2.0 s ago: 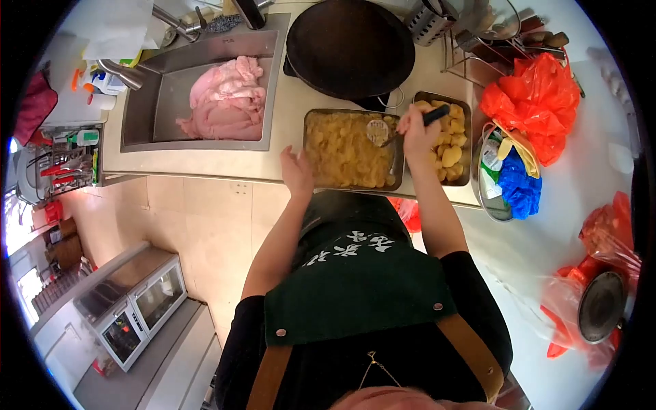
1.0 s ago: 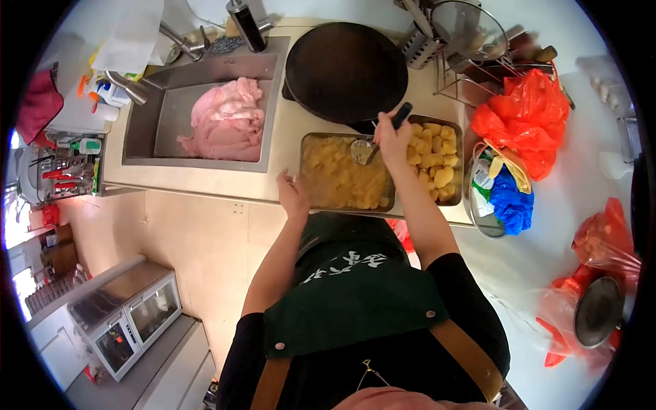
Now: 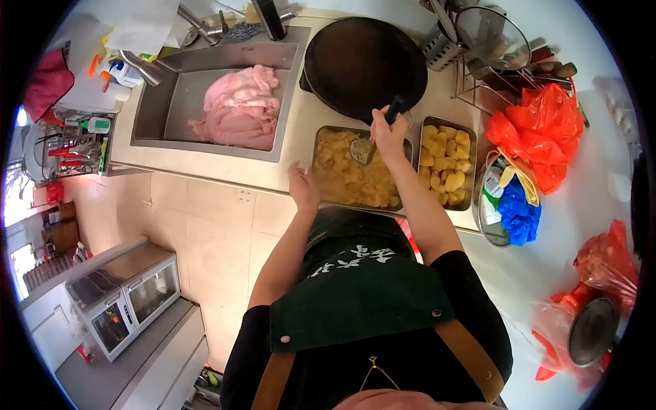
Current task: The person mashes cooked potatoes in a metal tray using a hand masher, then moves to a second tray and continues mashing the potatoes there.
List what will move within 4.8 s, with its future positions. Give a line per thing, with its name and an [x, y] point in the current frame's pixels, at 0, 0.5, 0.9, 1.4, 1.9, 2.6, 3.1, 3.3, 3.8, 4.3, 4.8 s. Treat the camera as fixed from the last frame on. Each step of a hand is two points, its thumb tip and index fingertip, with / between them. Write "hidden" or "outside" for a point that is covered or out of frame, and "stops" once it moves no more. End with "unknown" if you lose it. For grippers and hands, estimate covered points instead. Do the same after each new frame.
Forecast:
metal potato masher with black handle: [377, 131] [354, 132] [347, 125] [356, 132] [328, 124] [326, 136] [314, 143] [322, 145] [311, 155] [323, 199] [330, 166]
left hand: [308, 169]/[298, 161] [308, 169]/[297, 162] [309, 169]/[297, 162] [308, 169]/[296, 162] [308, 169]/[295, 163] [305, 168]/[295, 163] [305, 169]/[295, 163] [302, 168]/[294, 164] [302, 169]/[292, 164] [300, 171]/[291, 166] [296, 177]/[290, 172]
right hand: [374, 110]/[379, 121] [343, 117]/[355, 129] [335, 112]/[345, 124] [345, 120]/[354, 131] [314, 113]/[324, 120] [313, 130]/[322, 135] [300, 140]/[306, 143] [308, 141]/[316, 144] [299, 155]/[305, 156] [312, 198]/[322, 195] [314, 154]/[323, 161]

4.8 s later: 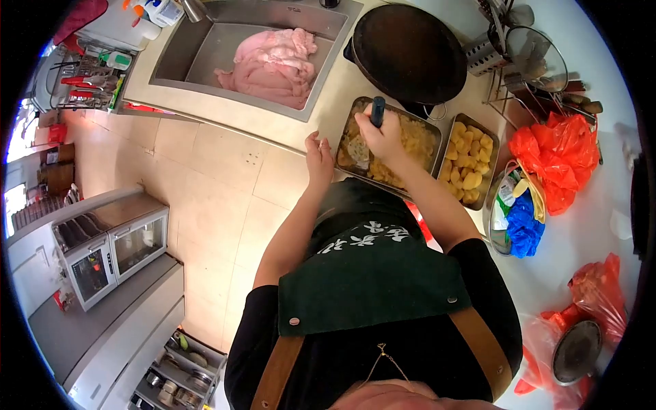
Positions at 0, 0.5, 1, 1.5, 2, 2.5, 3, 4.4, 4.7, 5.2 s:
metal potato masher with black handle: [370, 131] [349, 134] [356, 124] [381, 149] [376, 139] [349, 143] [379, 160] [377, 132] [386, 141] [381, 115]
left hand: [325, 140]/[319, 133] [328, 140]/[319, 133] [330, 137]/[321, 131] [335, 134]/[324, 126] stops
right hand: [357, 116]/[364, 126] [335, 132]/[343, 135] [342, 117]/[353, 123] [372, 141]/[382, 150] [365, 128]/[376, 140] [341, 144]/[346, 140] [365, 158]/[377, 163] [362, 123]/[371, 132] [374, 135]/[382, 146] [377, 100]/[384, 113]

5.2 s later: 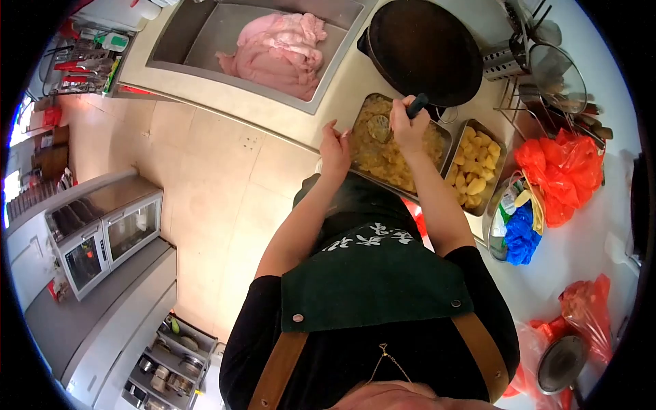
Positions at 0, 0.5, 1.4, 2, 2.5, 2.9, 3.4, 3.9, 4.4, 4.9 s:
metal potato masher with black handle: [397, 117] [393, 125] [426, 132] [409, 126] [387, 133] [435, 157] [420, 146] [412, 154] [407, 151] [416, 149]
right hand: [393, 101]/[400, 116] [381, 114]/[388, 124] [426, 111]/[434, 129] [402, 109]/[405, 122] [375, 123]/[381, 132] [437, 138]/[442, 154] [415, 124]/[418, 138] [402, 140]/[406, 155] [403, 134]/[405, 145] [413, 131]/[415, 144]

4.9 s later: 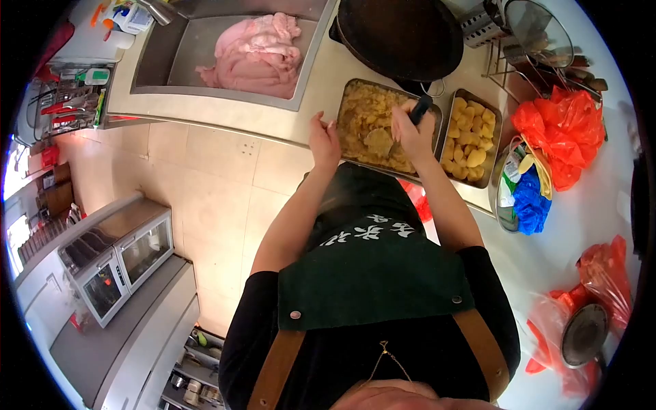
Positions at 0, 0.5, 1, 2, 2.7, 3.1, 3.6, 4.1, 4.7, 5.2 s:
metal potato masher with black handle: [401, 128] [387, 134] [367, 143] [400, 137] [445, 147] [437, 161] [428, 157] [426, 149] [400, 140] [442, 156]
right hand: [394, 110]/[399, 123] [371, 126]/[381, 134] [351, 140]/[363, 142] [387, 124]/[394, 134] [451, 121]/[455, 133] [464, 139]/[455, 150] [450, 137]/[441, 147] [443, 127]/[436, 137] [411, 119]/[404, 130] [474, 137]/[463, 149]

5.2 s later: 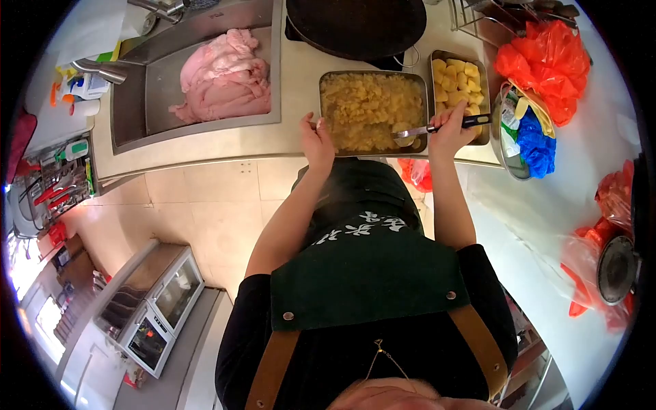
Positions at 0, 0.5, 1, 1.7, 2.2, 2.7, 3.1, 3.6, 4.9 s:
metal potato masher with black handle: [437, 128] [444, 130] [438, 134] [411, 131] [434, 106] [437, 95] [426, 96] [407, 87] [367, 91]
right hand: [463, 99]/[456, 115] [468, 105]/[458, 117] [477, 118]/[467, 130] [414, 109]/[410, 115] [455, 81]/[448, 93] [451, 66]/[446, 81] [432, 66]/[432, 83] [406, 56]/[409, 77] [350, 66]/[361, 83]

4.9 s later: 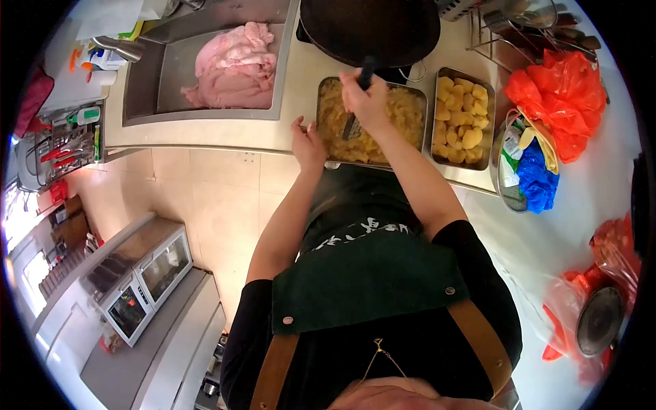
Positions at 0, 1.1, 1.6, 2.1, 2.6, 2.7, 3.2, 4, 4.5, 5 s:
metal potato masher with black handle: [358, 100] [378, 137] [384, 114] [372, 118] [441, 117] [450, 109] [448, 117] [395, 126] [427, 117] [412, 131]
large metal tray of mashed potatoes: [371, 123] [371, 123] [371, 123] [371, 123] [371, 123] [371, 123] [371, 123] [371, 123] [354, 117] [345, 115]
left hand: [312, 123]/[302, 117] [314, 122]/[303, 115] [314, 123]/[304, 117] [314, 122]/[305, 115] [317, 124]/[306, 118] [317, 124]/[306, 117] [317, 125]/[307, 118] [319, 124]/[309, 117] [299, 114]/[288, 106] [273, 102]/[266, 101]
right hand: [344, 74]/[353, 92] [364, 120]/[372, 138] [378, 91]/[382, 107] [363, 95]/[366, 110] [457, 87]/[454, 105] [469, 80]/[467, 97] [465, 85]/[463, 103] [383, 108]/[389, 125] [457, 87]/[455, 107] [436, 103]/[433, 119]

